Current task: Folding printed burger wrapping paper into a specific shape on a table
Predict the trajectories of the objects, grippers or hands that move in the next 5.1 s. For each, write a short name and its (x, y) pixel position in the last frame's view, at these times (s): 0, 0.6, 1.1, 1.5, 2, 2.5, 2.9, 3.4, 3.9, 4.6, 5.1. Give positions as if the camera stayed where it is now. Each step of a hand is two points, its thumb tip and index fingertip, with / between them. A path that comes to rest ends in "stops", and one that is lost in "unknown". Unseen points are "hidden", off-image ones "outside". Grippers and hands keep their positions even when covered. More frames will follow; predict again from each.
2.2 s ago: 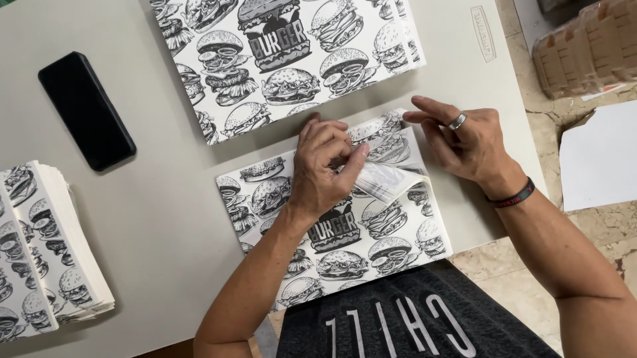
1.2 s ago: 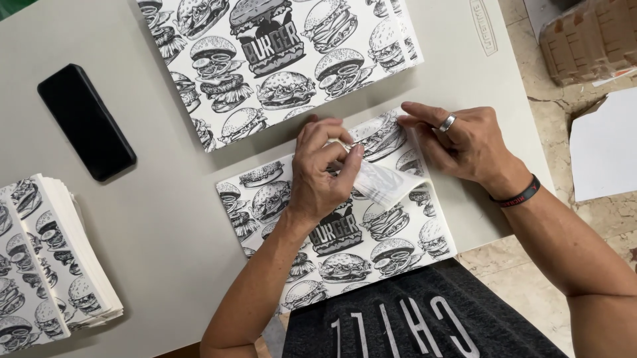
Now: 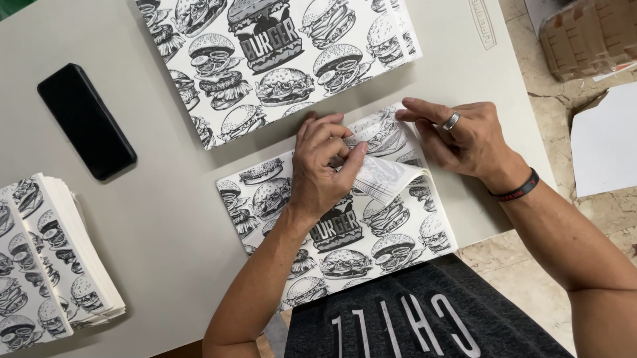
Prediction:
left hand: (365, 144)/(346, 166) (367, 145)/(353, 146) (366, 141)/(346, 165) (367, 145)/(347, 164) (365, 142)/(348, 167) (362, 141)/(345, 162) (365, 143)/(342, 167) (364, 141)/(345, 164) stops
right hand: (421, 122)/(400, 102) (423, 117)/(403, 98) (416, 126)/(395, 109) (426, 114)/(409, 94) (418, 124)/(398, 105) (422, 122)/(401, 101) (421, 126)/(399, 110) (420, 123)/(399, 104) (411, 133)/(389, 118) (414, 128)/(393, 108) (420, 122)/(402, 102)

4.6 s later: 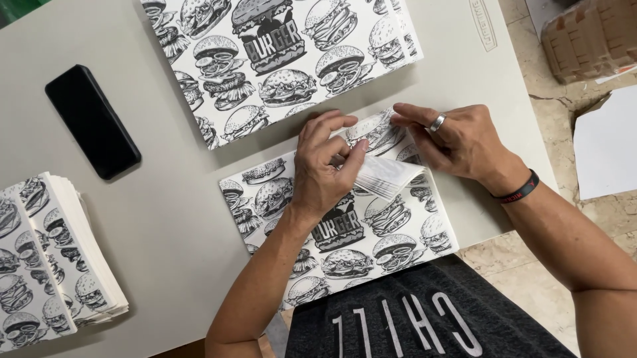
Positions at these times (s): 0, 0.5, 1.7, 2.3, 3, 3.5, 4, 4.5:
left hand: (367, 141)/(347, 164) (363, 143)/(346, 161) (365, 143)/(350, 164) (365, 142)/(347, 165) (365, 141)/(347, 164) (362, 140)/(350, 151) (364, 141)/(345, 163) (361, 139)/(346, 164)

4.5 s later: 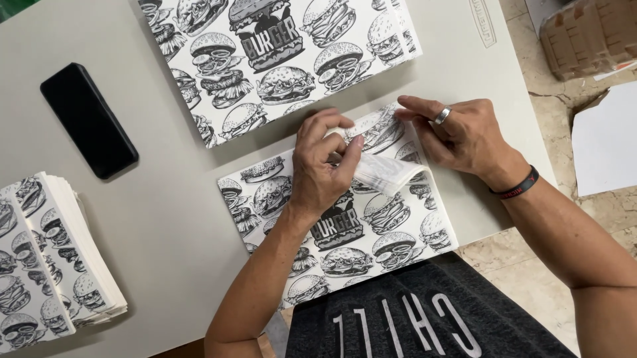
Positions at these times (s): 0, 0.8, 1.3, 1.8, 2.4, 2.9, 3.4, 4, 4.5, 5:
left hand: (361, 137)/(345, 163) (357, 137)/(346, 157) (365, 139)/(345, 163) (359, 137)/(345, 161) (360, 140)/(347, 155) (363, 141)/(343, 163) (365, 139)/(347, 161) (359, 138)/(346, 141) (363, 138)/(344, 161) (357, 136)/(342, 163)

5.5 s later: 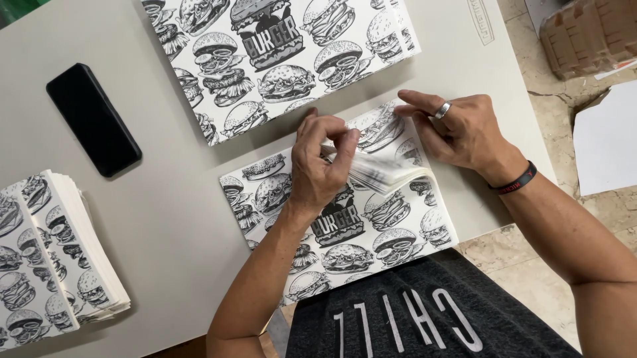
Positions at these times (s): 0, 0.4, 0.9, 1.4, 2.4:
left hand: (357, 134)/(346, 146) (360, 136)/(344, 160) (360, 133)/(345, 159) (360, 136)/(346, 157) (362, 145)/(361, 143)
right hand: (419, 115)/(400, 93) (416, 121)/(394, 104) (411, 119)/(389, 96) (412, 124)/(402, 89) (397, 139)/(403, 133)

